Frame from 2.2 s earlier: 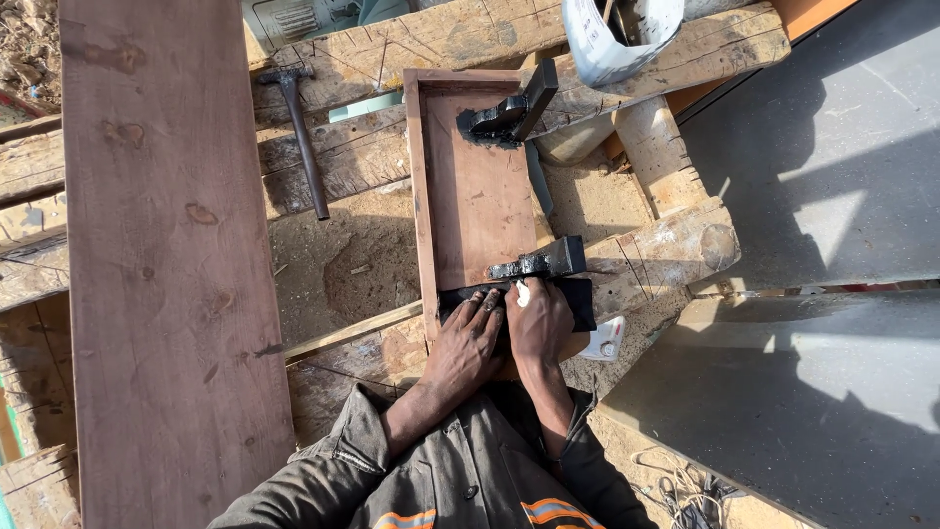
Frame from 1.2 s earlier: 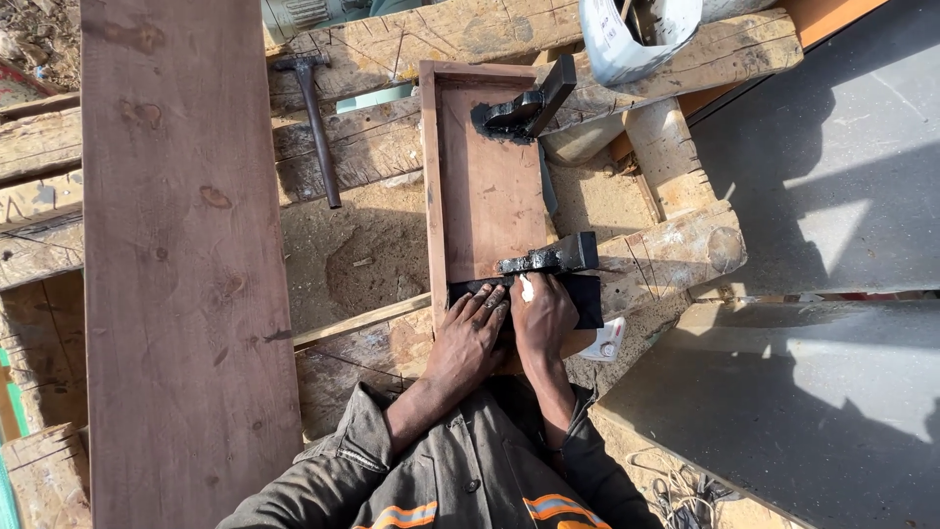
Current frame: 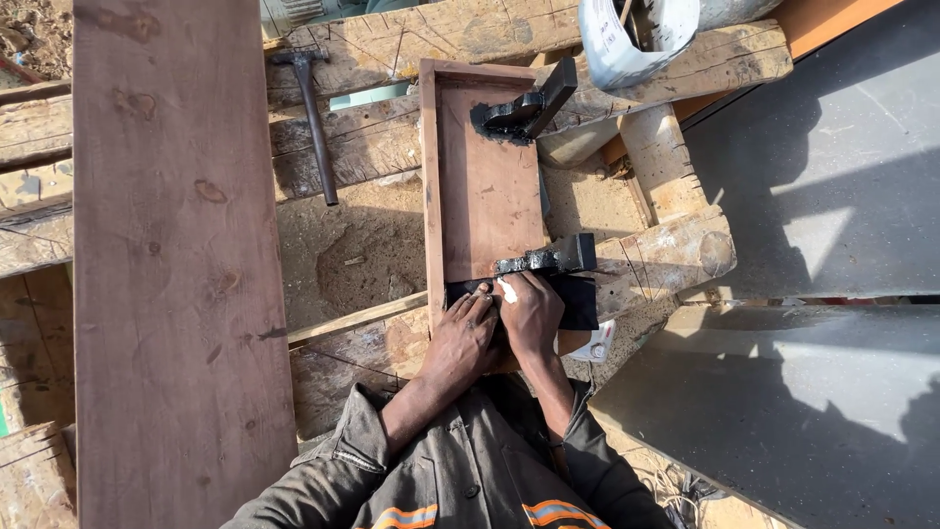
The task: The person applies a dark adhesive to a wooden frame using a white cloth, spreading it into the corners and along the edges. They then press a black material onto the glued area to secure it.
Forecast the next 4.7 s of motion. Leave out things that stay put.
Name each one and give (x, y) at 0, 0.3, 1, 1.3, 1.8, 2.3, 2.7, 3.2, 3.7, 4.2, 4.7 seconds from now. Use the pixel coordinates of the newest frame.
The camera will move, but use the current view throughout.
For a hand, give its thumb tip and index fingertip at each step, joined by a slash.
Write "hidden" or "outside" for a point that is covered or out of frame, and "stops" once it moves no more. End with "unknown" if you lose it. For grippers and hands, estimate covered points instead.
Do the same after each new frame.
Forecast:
white stained cloth: (508, 292) (520, 285) (523, 294) (508, 294) (534, 298) (567, 303) (547, 296) (525, 288) (526, 289) (537, 335) (530, 304)
right hand: (494, 284)/(502, 288) (513, 278)/(519, 286) (515, 290)/(528, 278) (515, 299)/(511, 281) (527, 283)/(528, 290) (559, 296)/(563, 297) (528, 285)/(529, 290) (523, 292)/(532, 286) (522, 294)/(532, 289) (525, 287)/(535, 281) (519, 300)/(536, 278)

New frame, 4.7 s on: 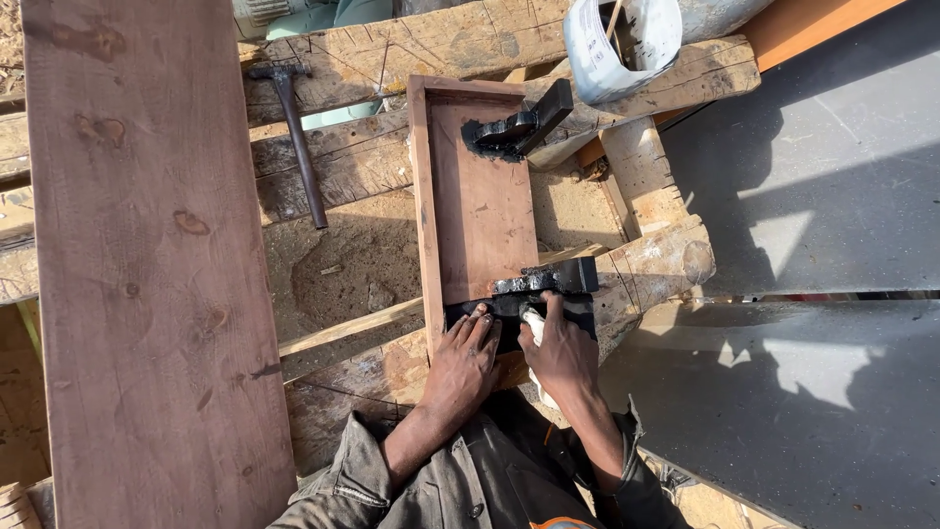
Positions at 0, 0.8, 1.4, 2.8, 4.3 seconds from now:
white stained cloth: (535, 329) (537, 360) (543, 364) hidden hidden

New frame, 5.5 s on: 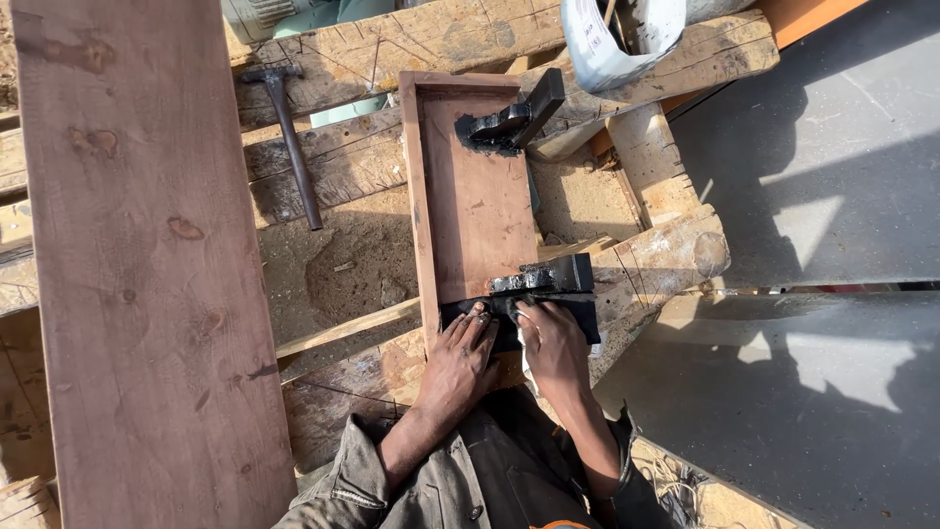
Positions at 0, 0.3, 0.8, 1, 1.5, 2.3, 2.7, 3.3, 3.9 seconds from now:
white stained cloth: (526, 353) (518, 302) (525, 311) (529, 316) (565, 376) (552, 340) (529, 313) (530, 316) (616, 343)
right hand: (525, 317)/(520, 306) (523, 305)/(529, 298) (501, 316)/(497, 307) (539, 317)/(532, 306) (500, 315)/(492, 301) (543, 331)/(541, 320) (521, 309)/(532, 312) (521, 299)/(529, 300) (606, 312)/(633, 287)

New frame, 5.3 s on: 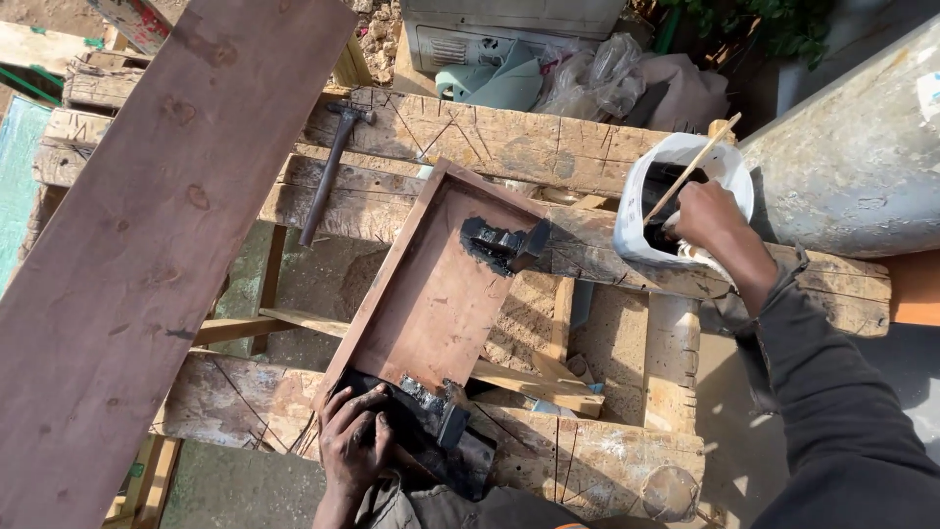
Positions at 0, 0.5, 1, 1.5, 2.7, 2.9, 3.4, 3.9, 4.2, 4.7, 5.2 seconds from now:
white stained cloth: (702, 256) (760, 259) (744, 292) (714, 394) (702, 440) (703, 441) (727, 444) (750, 454) (719, 437) (690, 411) (553, 345)
black material sheet: (419, 433) (425, 431) (416, 440) (412, 444) (344, 518) (299, 521) (326, 405) (366, 382) (350, 392) (374, 365) (370, 363)
left hand: (378, 411)/(385, 419) (380, 407)/(388, 418) (374, 412)/(385, 417) (387, 415)/(377, 421) (290, 527)/(273, 527) (246, 507)/(247, 511) (344, 344)/(332, 338) (384, 320)/(387, 314) (389, 355)/(375, 291) (370, 377)/(373, 356) (363, 366)/(366, 352)
right hand: (671, 236)/(691, 230) (736, 240)/(752, 219) (757, 270)/(760, 252) (750, 379)/(744, 342) (736, 416)/(731, 390) (737, 413)/(735, 395) (768, 426)/(752, 400) (780, 436)/(759, 419) (753, 415)/(743, 392) (717, 384)/(715, 359) (554, 329)/(560, 303)

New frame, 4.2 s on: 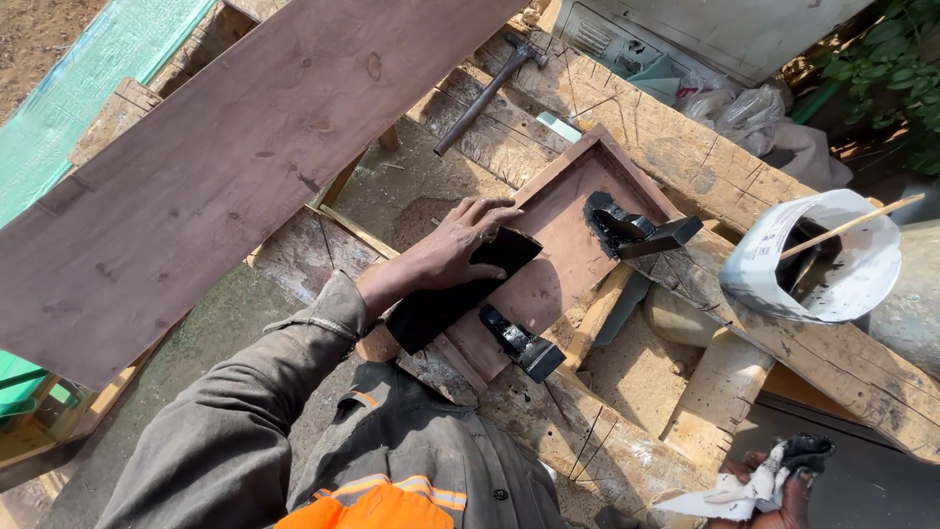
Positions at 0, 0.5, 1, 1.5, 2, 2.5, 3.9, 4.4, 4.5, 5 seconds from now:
white stained cloth: (756, 482) (750, 445) (677, 327) (522, 279) (491, 276) (478, 285) (533, 247) (530, 250) (492, 274) (506, 266)
black material sheet: (458, 294) (477, 283) (469, 280) (465, 284) (467, 284) (456, 284) stops
left hand: (507, 276)/(521, 213) (470, 291)/(477, 274) (463, 280)/(469, 269) (460, 279)/(470, 261) (460, 281)/(468, 261) (447, 283)/(452, 291) (447, 303)/(460, 268) stops
right hand: (808, 473)/(794, 452) (797, 429)/(793, 409) (691, 311)/(700, 291) (500, 284)/(491, 263) (490, 284)/(468, 277) (484, 286)/(471, 290) (491, 299)/(483, 304) (486, 291)/(477, 295) (490, 278)/(480, 278) (480, 284)/(464, 287)

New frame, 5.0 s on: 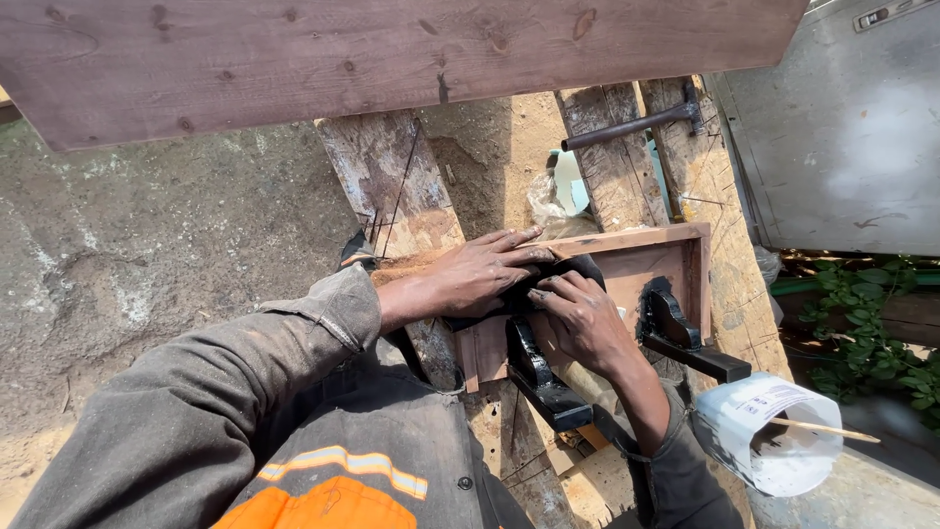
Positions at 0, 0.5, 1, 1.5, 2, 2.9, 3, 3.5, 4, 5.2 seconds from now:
white stained cloth: (584, 311) (610, 317) (587, 317) (564, 317) (542, 317) hidden hidden hidden (607, 331) hidden
right hand: (548, 311)/(533, 304) (544, 319)/(529, 320) (546, 319)/(533, 319) (547, 318)/(530, 321) (533, 322)/(537, 315) (541, 317)/(535, 309) (543, 317)/(535, 313) (530, 314)/(525, 309) (520, 318)/(523, 316) (530, 317)/(522, 314)

